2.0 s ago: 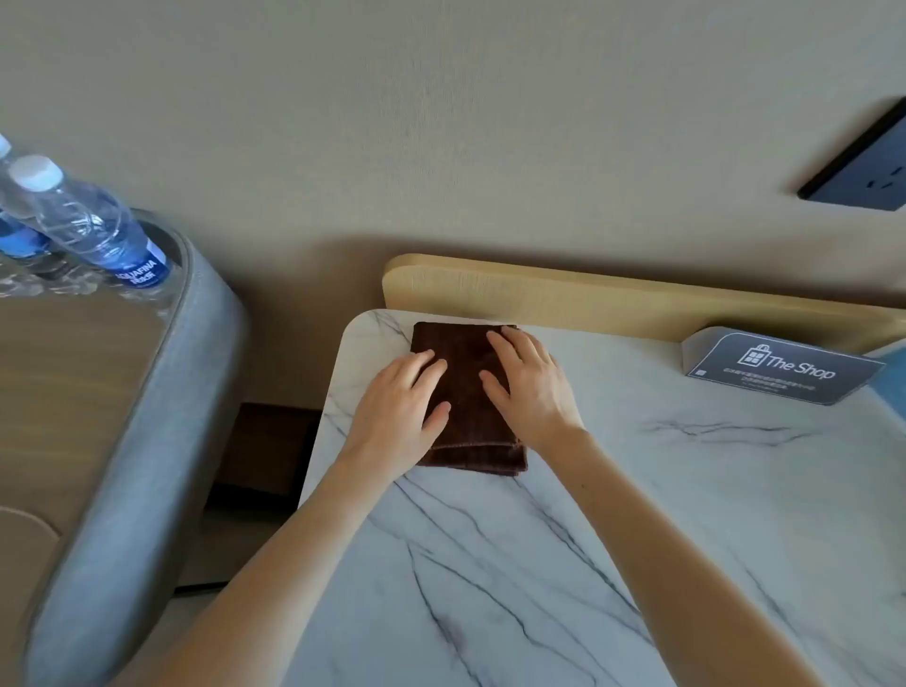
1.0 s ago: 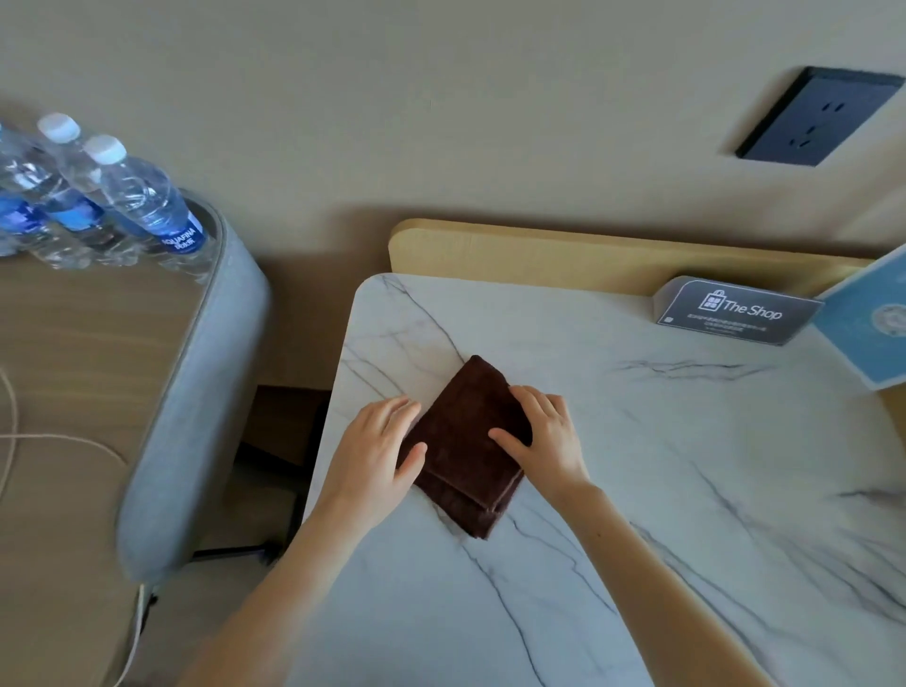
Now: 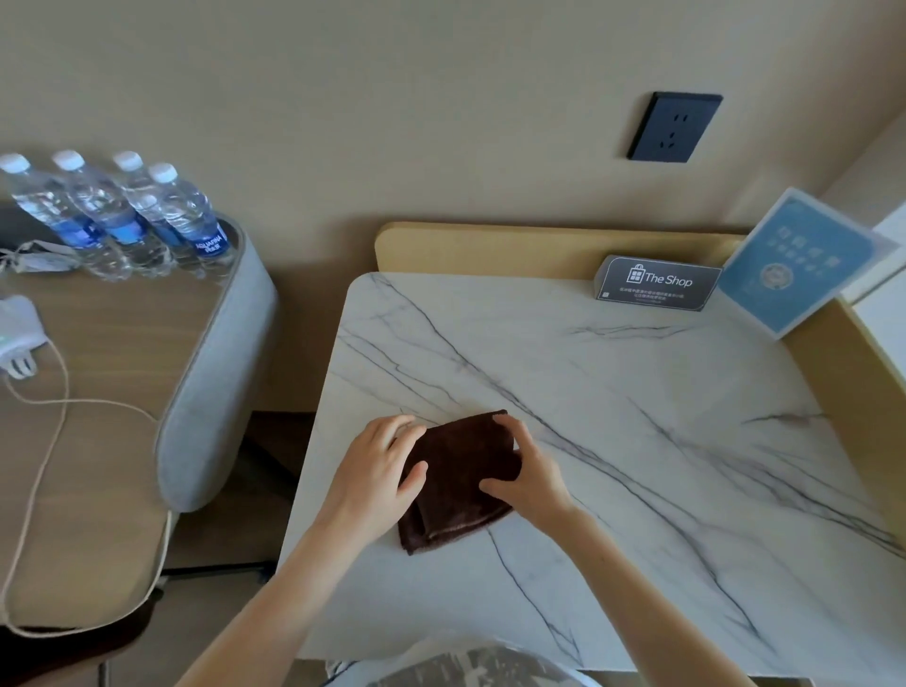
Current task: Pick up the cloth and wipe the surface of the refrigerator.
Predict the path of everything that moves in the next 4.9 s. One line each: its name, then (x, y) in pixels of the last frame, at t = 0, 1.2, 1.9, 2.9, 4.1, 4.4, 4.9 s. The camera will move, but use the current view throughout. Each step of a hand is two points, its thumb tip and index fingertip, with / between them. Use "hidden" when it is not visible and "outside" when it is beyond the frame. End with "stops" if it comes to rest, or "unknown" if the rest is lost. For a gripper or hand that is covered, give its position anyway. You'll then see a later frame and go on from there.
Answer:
dark brown cloth: (459, 479) (440, 556) outside hidden outside (594, 670) (610, 677)
left hand: (420, 462)/(420, 429) (353, 605)/(339, 568) outside unknown
right hand: (483, 484)/(491, 422) (428, 563)/(432, 512) outside unknown

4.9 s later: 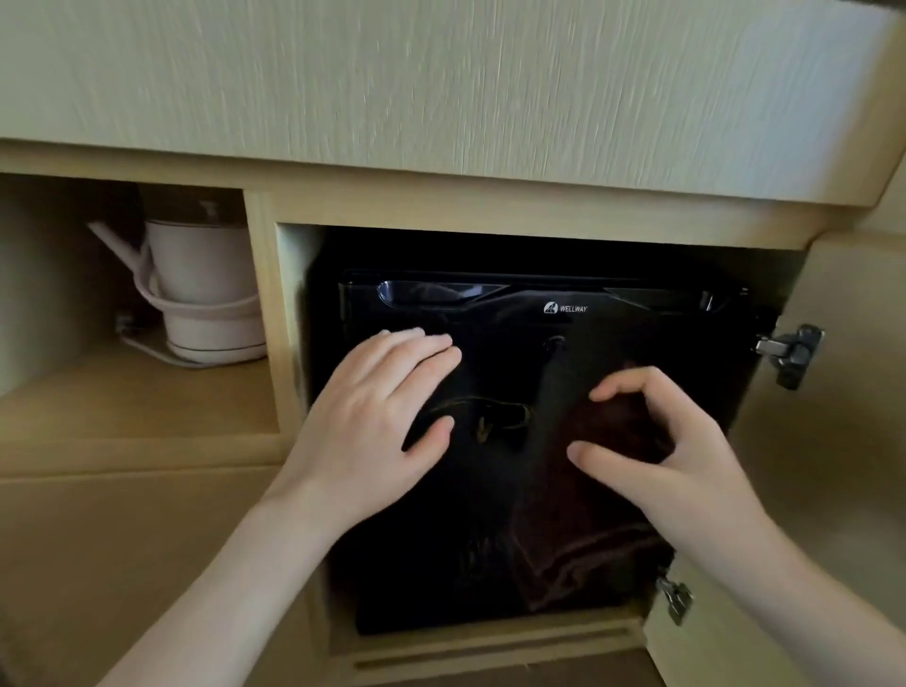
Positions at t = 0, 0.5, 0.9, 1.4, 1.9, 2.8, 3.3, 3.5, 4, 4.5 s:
dark brown cloth: (595, 499) (541, 420) (504, 422) (472, 415) (455, 437) (453, 461) (444, 481) (426, 429) (413, 444) (415, 453)
left hand: (445, 412)/(450, 350) (393, 402)/(414, 341) (378, 401)/(396, 336) (372, 402)/(394, 338) (366, 407)/(385, 346) (362, 408)/(381, 350) (354, 414)/(371, 362) (351, 417)/(362, 364) stops
right hand: (568, 453)/(588, 398) (525, 385)/(590, 335) (494, 381)/(546, 347) (463, 373)/(506, 334) (446, 393)/(482, 355) (442, 421)/(462, 379) (425, 454)/(435, 411) (412, 383)/(435, 341) (399, 400)/(416, 356) (405, 415)/(422, 373)

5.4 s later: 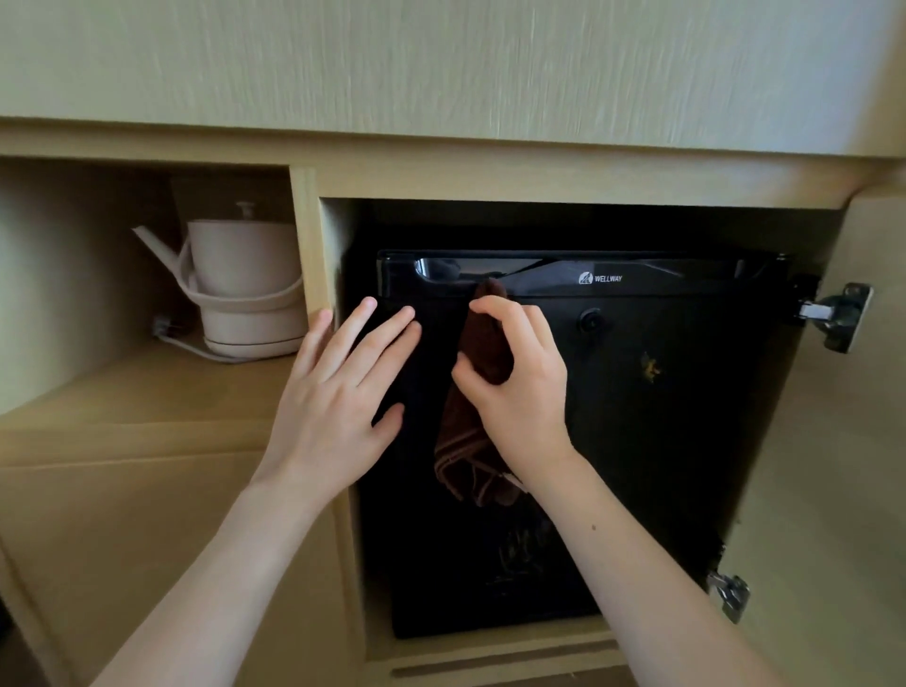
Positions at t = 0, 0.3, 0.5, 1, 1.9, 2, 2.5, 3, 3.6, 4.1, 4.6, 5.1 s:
dark brown cloth: (481, 399) (593, 398) (638, 397) (652, 397) (667, 391) (676, 445) (690, 421) (697, 388) (687, 415) (661, 405) (615, 405) (586, 409)
left hand: (391, 398)/(406, 316) (418, 392)/(435, 312) (459, 388)/(473, 309) (532, 385)/(552, 310) (533, 397)/(541, 328) (532, 398)/(542, 329) (530, 400)/(541, 328) (530, 402)/(544, 330) (521, 403)/(540, 334) (520, 408)/(537, 338) (506, 415)/(528, 346) (495, 423)/(523, 351)
right hand: (462, 357)/(471, 308) (576, 357)/(590, 309) (626, 355)/(646, 310) (634, 361)/(661, 315) (671, 346)/(705, 308) (686, 395)/(724, 366) (705, 371)/(746, 342) (716, 329)/(754, 295) (709, 361)/(747, 335) (685, 338)/(721, 315) (638, 338)/(674, 314) (605, 341)/(636, 318)

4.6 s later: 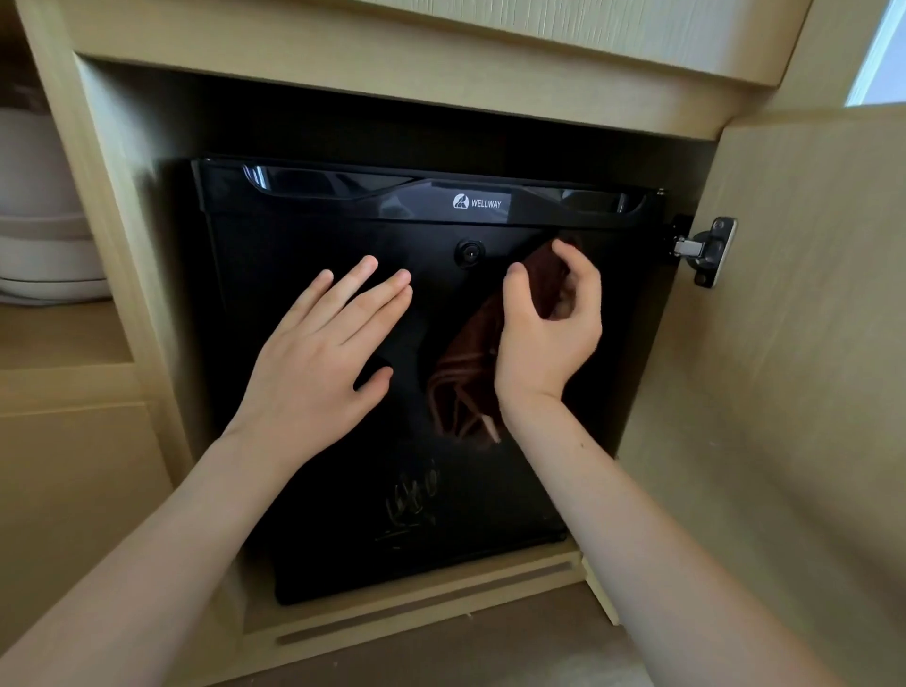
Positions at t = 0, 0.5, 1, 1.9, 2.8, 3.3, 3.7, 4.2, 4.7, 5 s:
dark brown cloth: (495, 344) (464, 349) (466, 358) (540, 447) (564, 348) (572, 392) (549, 484) (561, 451) (559, 458) (557, 481)
left hand: (383, 360)/(402, 280) (371, 369)/(396, 286) (362, 369)/(386, 289) (356, 375)/(383, 296) (364, 369)/(386, 299) (360, 376)/(384, 299) (363, 363)/(383, 298) (367, 373)/(384, 298) (366, 375)/(386, 296) (362, 368)/(386, 294)
right hand: (519, 271)/(555, 245) (483, 273)/(515, 247) (480, 283)/(509, 256) (542, 386)/(574, 371) (595, 264)/(625, 244) (607, 317)/(637, 300) (579, 426)/(608, 414) (568, 404)/(602, 377) (560, 418)/(602, 384) (564, 442)/(612, 414)

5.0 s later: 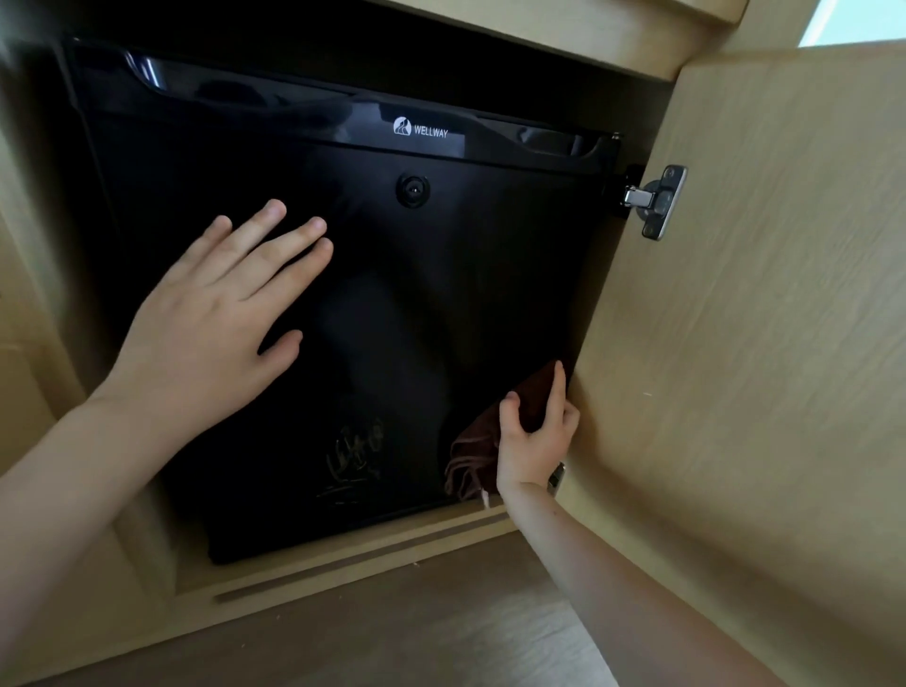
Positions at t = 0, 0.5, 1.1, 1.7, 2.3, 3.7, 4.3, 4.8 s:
dark brown cloth: (503, 433) (498, 388) (483, 424) (476, 429) (471, 400) (425, 378) (420, 325) (427, 325)
right hand: (510, 396)/(558, 368) (516, 340)/(564, 313) (506, 378)/(550, 354) (498, 384)/(545, 360) (479, 355)/(534, 320) (421, 334)/(465, 281) (431, 261)/(491, 240) (391, 289)/(468, 241)

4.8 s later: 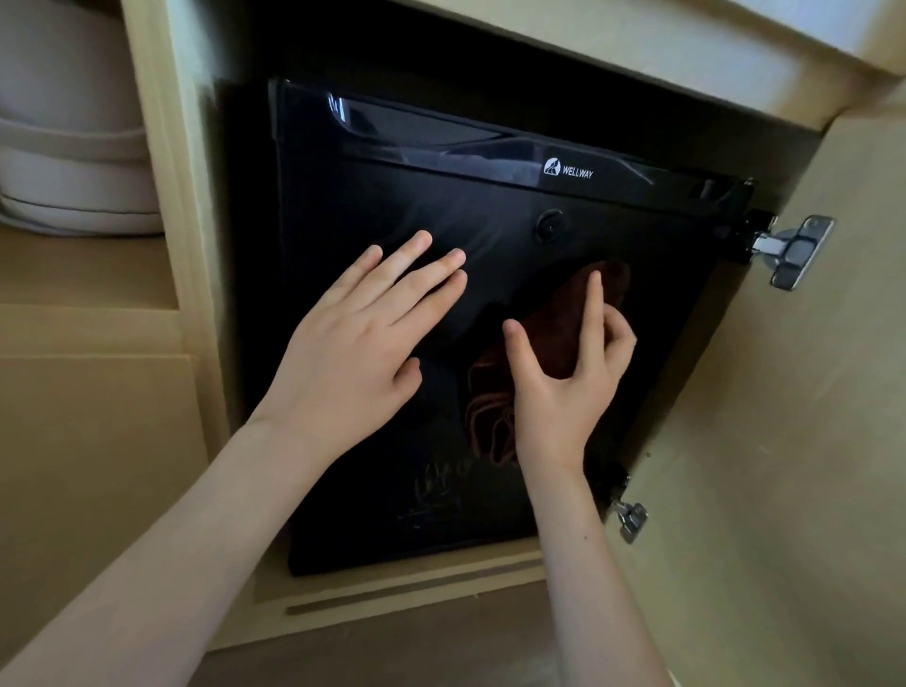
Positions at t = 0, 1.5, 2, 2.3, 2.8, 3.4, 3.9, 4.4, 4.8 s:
dark brown cloth: (545, 361) (474, 476) (475, 498) (467, 501) (467, 427) (465, 442) (439, 508) (418, 435) (398, 448)
left hand: (407, 348)/(454, 262) (370, 380)/(391, 315) (359, 390)/(381, 326) (360, 395)/(382, 327) (341, 400)/(368, 333) (340, 400)/(366, 336) (339, 400)/(365, 337) (306, 374)/(326, 313) (302, 353)/(327, 291)
right hand: (513, 323)/(595, 280) (474, 422)/(517, 414) (469, 453)/(506, 447) (458, 457)/(513, 451) (435, 394)/(482, 360) (430, 396)/(468, 369) (399, 465)/(436, 443) (361, 401)/(385, 360) (383, 417)/(388, 375)

